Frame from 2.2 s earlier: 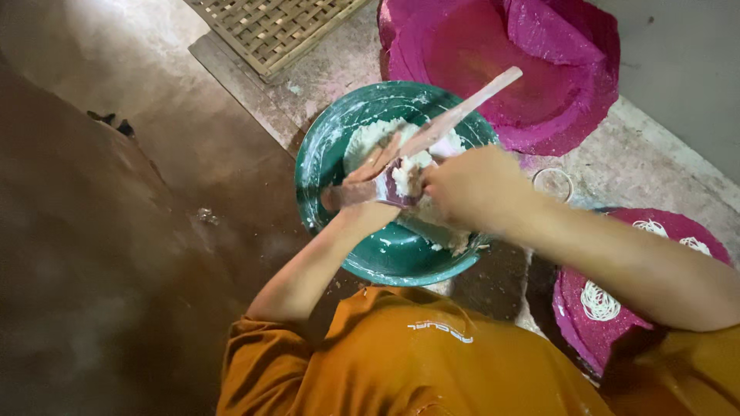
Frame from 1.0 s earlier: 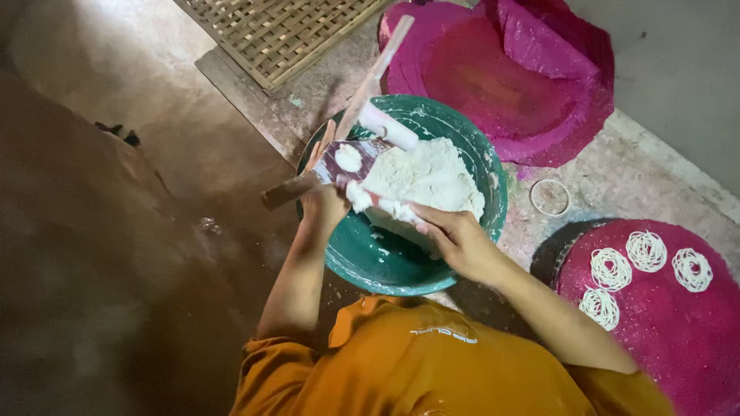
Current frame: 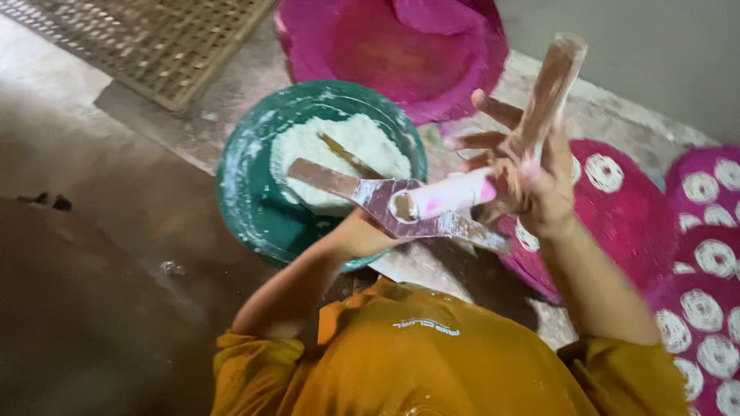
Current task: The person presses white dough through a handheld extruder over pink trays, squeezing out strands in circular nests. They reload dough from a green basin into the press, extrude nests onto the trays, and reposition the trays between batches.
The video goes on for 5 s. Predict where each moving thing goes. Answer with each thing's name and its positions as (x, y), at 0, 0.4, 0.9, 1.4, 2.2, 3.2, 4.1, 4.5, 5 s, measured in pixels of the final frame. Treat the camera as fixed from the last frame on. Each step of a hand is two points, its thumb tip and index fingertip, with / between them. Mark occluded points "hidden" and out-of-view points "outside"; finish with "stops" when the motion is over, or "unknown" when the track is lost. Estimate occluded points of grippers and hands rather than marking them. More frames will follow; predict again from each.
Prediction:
wooden dough press: (445, 199) (521, 233) (666, 258) (628, 246) (558, 232) (561, 231) (599, 210) (600, 204) (604, 195)
round pink mesh mat: (590, 220) (590, 220) (590, 220) (539, 223) (571, 222) stops
left hand: (423, 231)/(427, 195) (505, 261)/(517, 230) (490, 208)/(492, 170) (486, 161)/(487, 144) (500, 152)/(512, 159) (516, 182)/(524, 206) (530, 110)/(553, 131) (533, 112)/(549, 135) (544, 106)/(565, 123)
right hand: (523, 162)/(538, 72) (542, 264)/(562, 217) (648, 341)/(625, 281) (651, 302)/(615, 272) (591, 271)/(569, 311) (597, 263)/(583, 283) (625, 238)/(616, 283) (625, 231)/(628, 270) (631, 226)/(628, 249)

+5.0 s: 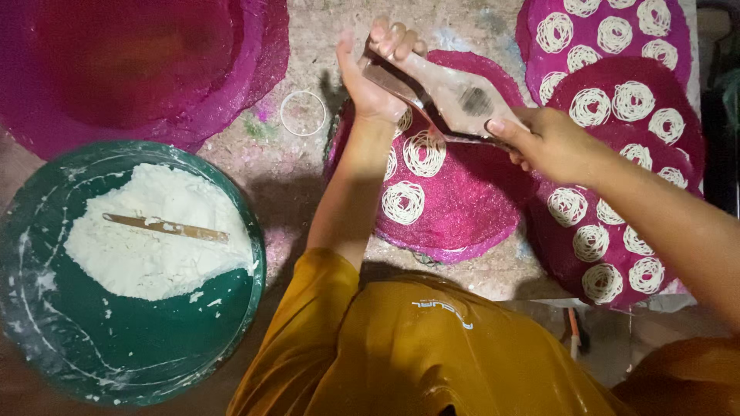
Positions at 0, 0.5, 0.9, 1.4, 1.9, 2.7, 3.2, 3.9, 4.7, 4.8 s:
wooden dough press: (457, 104) (462, 97) (485, 135) (497, 132) (512, 126) (537, 97) (467, 160) (475, 160) (497, 116) (496, 118)
left hand: (347, 29)/(377, 43) (391, 93)/(411, 96) (378, 62)/(428, 50) (396, 43)/(423, 72) (412, 36)/(436, 64) (453, 103)/(448, 83) (355, 90)/(393, 114) (378, 95)/(404, 116) (429, 152)/(422, 114) (421, 165)/(415, 120)
right hand: (494, 124)/(506, 142) (493, 125)/(497, 140) (538, 150)/(524, 198) (529, 150)/(543, 192) (545, 141)/(554, 179) (565, 125)/(561, 151) (502, 180)/(503, 177) (511, 175)/(512, 188) (528, 141)/(532, 157) (515, 160)/(523, 147)

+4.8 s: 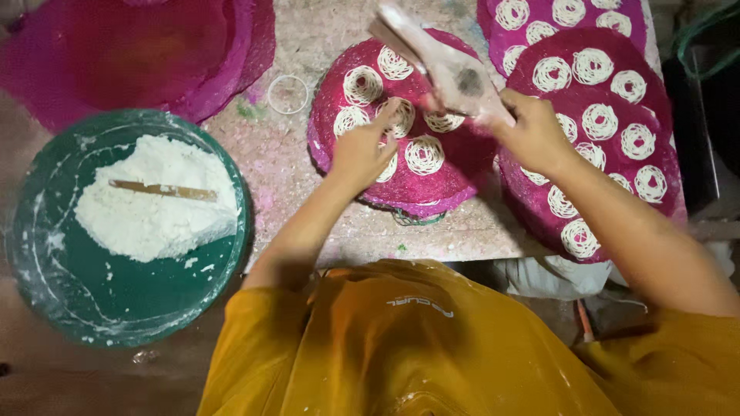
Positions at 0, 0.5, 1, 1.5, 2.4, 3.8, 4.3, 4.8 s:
wooden dough press: (457, 81) (272, 277) (120, 292) (129, 257) (127, 268) (171, 229) (139, 240) (137, 231)
flat dough knife: (163, 190) (163, 190) (163, 190) (185, 169) (233, 222) (169, 192) (119, 227) (108, 234)
left hand: (396, 135)/(388, 94) (289, 292)/(299, 262) (96, 333)/(106, 316) (163, 266)/(163, 265) (153, 267)/(146, 269) (190, 220)/(149, 207) (165, 235)/(140, 222) (170, 225)/(132, 208)
right hand: (476, 116)/(486, 108) (321, 272)/(296, 215) (240, 168)/(214, 172) (225, 176)/(225, 156) (269, 202)/(256, 197) (205, 178)/(202, 175) (167, 179)/(168, 169) (157, 212)/(148, 208)

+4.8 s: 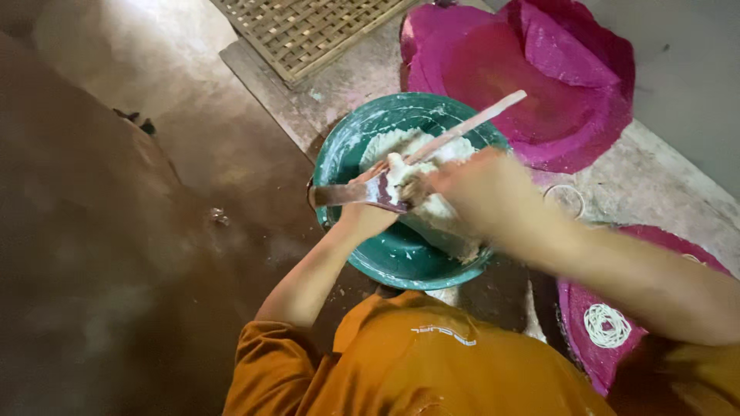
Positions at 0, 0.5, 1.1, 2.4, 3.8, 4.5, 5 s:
wooden dough press: (393, 183) (385, 158) (384, 151) (383, 186) (376, 133) (581, 319) (719, 397)
flat dough knife: (419, 185) (424, 190) (418, 187) (432, 188) hidden (459, 186) (459, 186)
left hand: (413, 200)/(408, 168) (396, 161)/(381, 132) (397, 158)/(377, 116) (404, 201)/(403, 164) (385, 171)/(390, 147) (564, 337)/(577, 333) (570, 292)/(589, 238)
right hand: (448, 200)/(444, 191) (445, 204)/(428, 162) (451, 210)/(447, 188) (501, 198)/(489, 192) (466, 183)/(462, 156) (629, 374)/(664, 361) outside/(657, 388)

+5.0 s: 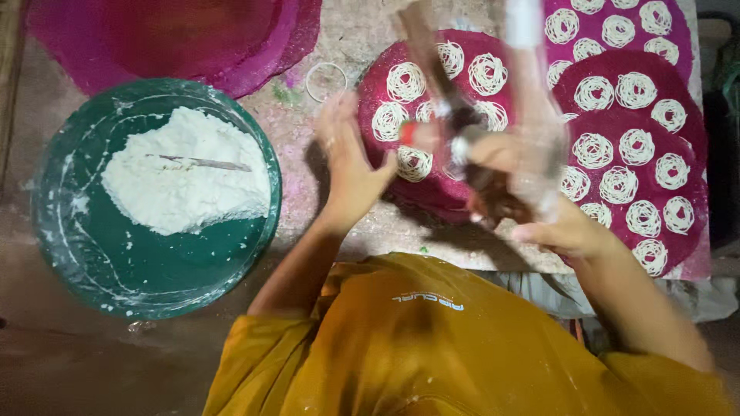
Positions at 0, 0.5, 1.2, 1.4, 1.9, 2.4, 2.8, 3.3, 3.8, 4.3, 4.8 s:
wooden dough press: (497, 150) (620, 134) (516, 186) (510, 176) (495, 172) (495, 160) (497, 160) (583, 152) (619, 179) (495, 118) (261, 71)
round pink mesh mat: (449, 121) (431, 129) (441, 127) stops
left hand: (385, 154)/(348, 103) (343, 134)/(337, 106) (432, 119)/(455, 98) (429, 115)/(443, 94) (418, 99)/(426, 104) (421, 86)/(430, 92) (435, 125)/(450, 136) (390, 177)/(396, 168) (365, 177)/(371, 153) (348, 177)/(330, 150) (340, 203)/(334, 182)
right hand: (503, 238)/(470, 178) (596, 221)/(578, 169) (557, 216)/(529, 245) (561, 207)/(536, 241) (539, 208)/(532, 250) (536, 199)/(539, 231) (530, 197)/(520, 218) (600, 198)/(560, 189) (629, 244)/(560, 212) (481, 193)/(470, 164) (266, 114)/(283, 77)

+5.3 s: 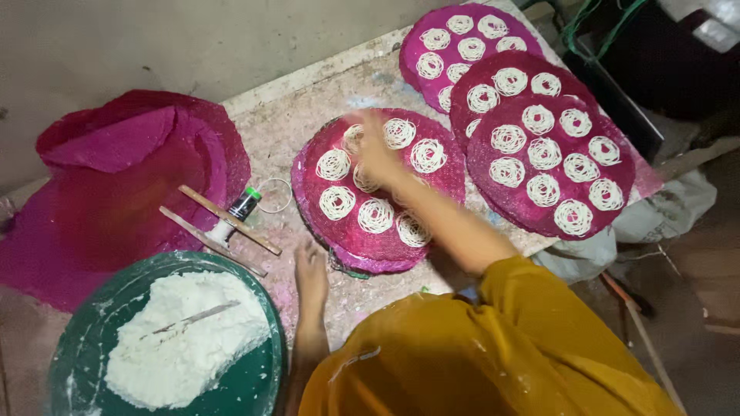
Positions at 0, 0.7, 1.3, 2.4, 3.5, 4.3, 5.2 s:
wooden dough press: (223, 228) (223, 228) (223, 228) (223, 228) (223, 228) (223, 228) (252, 189)
round pink mesh mat: (379, 188) (376, 210) (379, 208) (409, 89) (416, 83) stops
round dark woven tray: hidden hidden hidden (363, 219) (395, 128) (389, 201) (394, 205)
left hand: (321, 249)/(309, 233) (296, 238)/(283, 233) (286, 244)/(281, 240) (323, 97)/(311, 94) (326, 175)/(330, 179) (324, 335)/(328, 321) (199, 207)/(198, 202)
right hand: (349, 141)/(346, 114) (423, 153)/(435, 150) (416, 148)/(421, 140) (447, 9)/outside (471, 129)/(469, 106) (412, 178)/(414, 144) (294, 234)/(290, 185)

